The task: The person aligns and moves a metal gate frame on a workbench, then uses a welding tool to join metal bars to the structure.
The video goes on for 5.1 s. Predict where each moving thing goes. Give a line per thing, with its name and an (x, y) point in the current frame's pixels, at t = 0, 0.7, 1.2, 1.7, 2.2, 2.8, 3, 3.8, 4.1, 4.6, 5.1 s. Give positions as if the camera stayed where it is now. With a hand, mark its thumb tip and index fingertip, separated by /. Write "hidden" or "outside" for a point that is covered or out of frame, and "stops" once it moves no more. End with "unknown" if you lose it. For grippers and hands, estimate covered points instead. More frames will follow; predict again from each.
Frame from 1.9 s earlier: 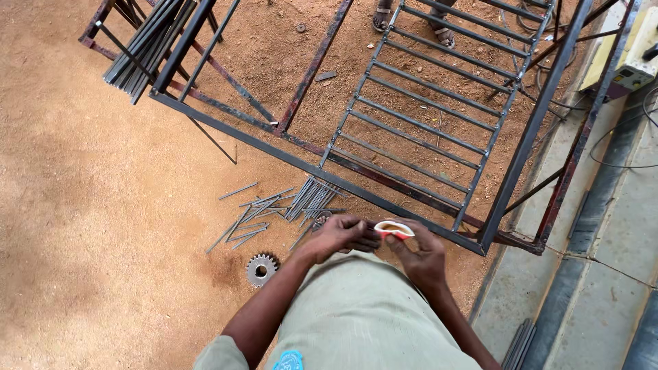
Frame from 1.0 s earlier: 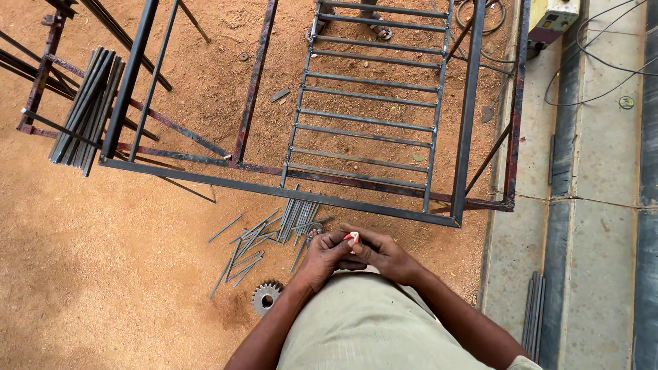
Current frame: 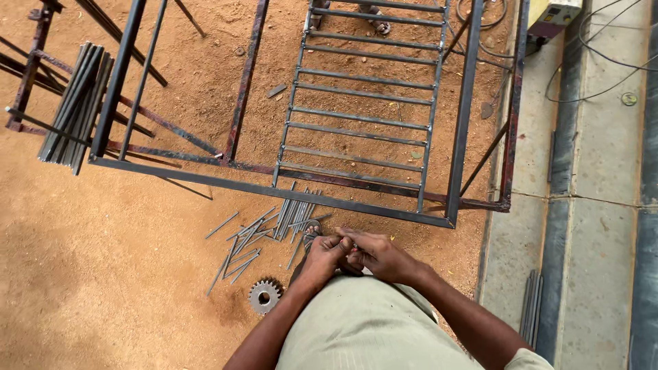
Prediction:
dark metal gate frame with welded bars: (300, 80) (300, 80) (300, 80) (300, 80) (255, 126) (266, 103) (264, 73) (273, 35) (278, 29) (278, 36) (281, 56)
left hand: (349, 241)/(353, 255) (262, 206)/(279, 197) (410, 107)/(392, 54) (266, 220)/(258, 220) (216, 201)/(223, 206) (195, 207)/(208, 214) (171, 188)/(183, 196) (175, 167)/(183, 172) stops
right hand: (349, 258)/(340, 228) (417, 244)/(416, 236) (390, 116)/(409, 90) (390, 150)/(381, 150) (334, 216)/(341, 192) (334, 210)/(339, 197) (332, 209)/(339, 201) stops

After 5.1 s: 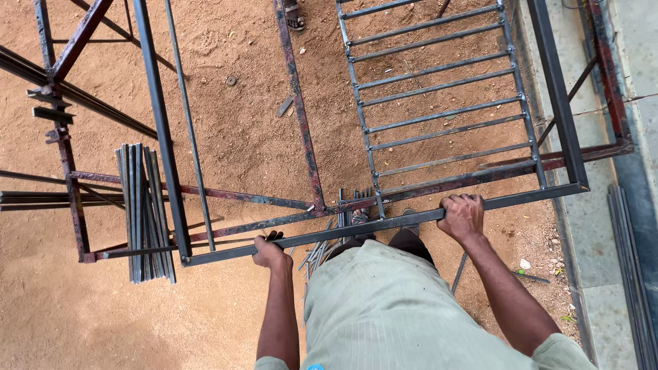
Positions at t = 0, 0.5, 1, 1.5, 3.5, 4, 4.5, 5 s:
dark metal gate frame with welded bars: (356, 87) (354, 87) (353, 90) (353, 84) (399, 101) (479, 35) outside outside
right hand: (443, 215)/(444, 210) (443, 214)/(442, 208) (442, 212)/(443, 209) (443, 213)/(444, 210) (481, 238)/(487, 229) (516, 231)/(524, 233) (619, 217)/(627, 212) outside

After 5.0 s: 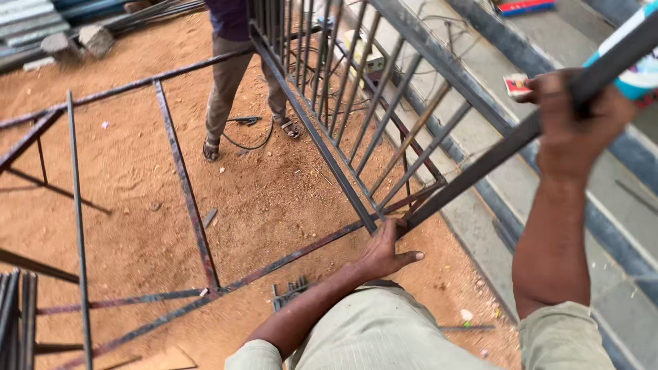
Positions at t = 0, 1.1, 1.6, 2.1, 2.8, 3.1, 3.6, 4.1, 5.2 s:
dark metal gate frame with welded bars: (411, 67) (332, 123) (267, 153) (253, 159) (253, 144) (263, 131) (289, 121) (321, 124) (316, 121)
left hand: (418, 255)/(399, 221) (312, 291)/(306, 288) (231, 334)/(228, 331) (216, 341)/(215, 340) (223, 341)/(221, 338) (232, 335)/(228, 334) (242, 308)/(239, 309) (257, 293)/(254, 293) (329, 283)/(321, 287)
right hand: (560, 88)/(549, 94) (514, 134)/(507, 148) (416, 204)/(415, 213) (399, 213)/(400, 218) (407, 206)/(409, 213) unknown

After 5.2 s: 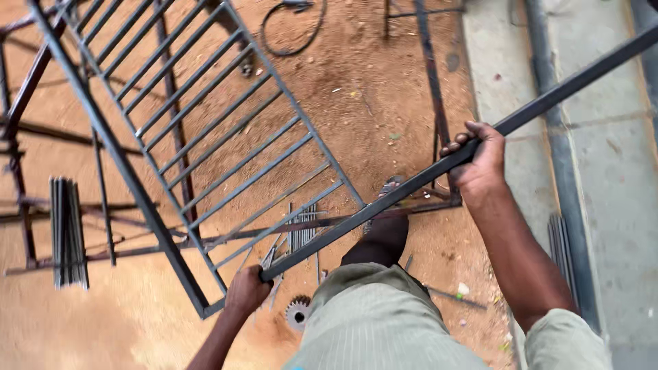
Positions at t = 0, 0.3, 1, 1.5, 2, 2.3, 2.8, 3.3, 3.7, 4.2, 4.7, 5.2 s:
dark metal gate frame with welded bars: (288, 98) (270, 57) (307, 32) (373, 11) (337, 41) (323, 38) (340, 54) (329, 67) (359, 66) (346, 49) (335, 81) (335, 81)
left hand: (269, 278)/(261, 278) (284, 258)/(278, 259) (376, 230)/(371, 235) (547, 177)/(529, 189) (579, 162)/(566, 170) (552, 145)/(541, 150) (542, 142)/(533, 149) (533, 143)/(525, 150) (534, 146)/(525, 151) (573, 130)/(540, 156) outside/(654, 159) outside
right hand: (471, 123)/(475, 131) (466, 55)/(471, 63) outside outside outside outside outside outside outside outside outside outside/(655, 247)

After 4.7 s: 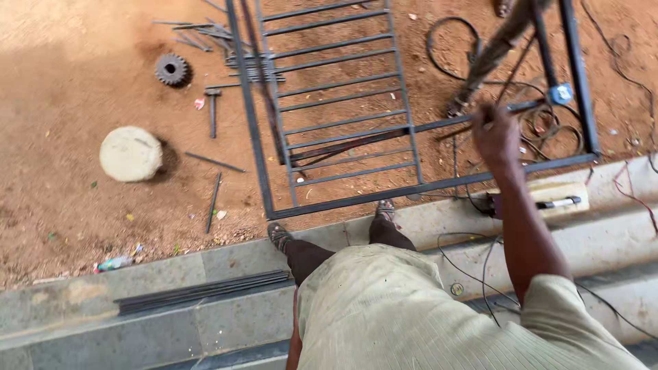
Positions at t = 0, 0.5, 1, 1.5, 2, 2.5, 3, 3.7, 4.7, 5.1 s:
dark metal gate frame with welded bars: (401, 77) (401, 77) (401, 77) (401, 77) (401, 77) (350, 77) (358, 80) (387, 81) (387, 45) (402, 34)
left hand: (309, 280)/(320, 282) (220, 315)/(239, 310) (136, 225)/(147, 222) (48, 79)/(60, 84) outside outside outside outside outside outside
right hand: (472, 116)/(485, 105) (246, 271)/(253, 268) (169, 160)/(174, 158) (152, 37)/(160, 32) outside/(201, 14) (240, 10)/(241, 12) outside outside outside outside

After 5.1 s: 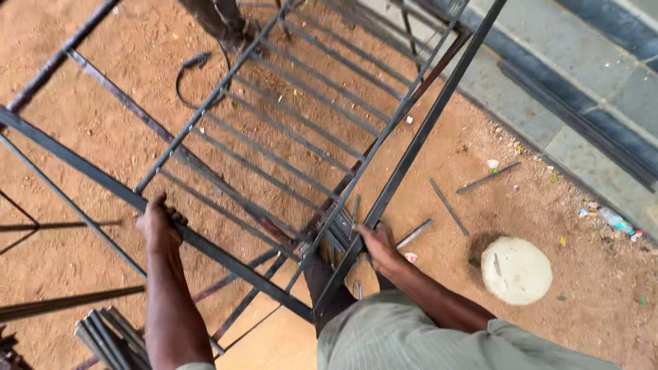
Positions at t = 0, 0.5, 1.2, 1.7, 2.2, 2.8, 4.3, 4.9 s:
dark metal gate frame with welded bars: (257, 72) (264, 72) (287, 95) (274, 109) (273, 135) (273, 124) (299, 191) (313, 178)
left hand: (164, 194)/(163, 203) (195, 215)/(196, 223) (289, 253)/(298, 258) (325, 254)/(332, 259) (341, 221)/(352, 227) (375, 197)/(380, 198) (358, 200)/(370, 198) (353, 189)/(363, 189)
right hand: (358, 228)/(360, 233) (387, 225)/(390, 228) (472, 183)/(482, 182) (474, 142)/(478, 140) (463, 83)/(467, 81) (466, 31)/(470, 27) (409, 39)/(409, 30) (412, 42)/(404, 31)

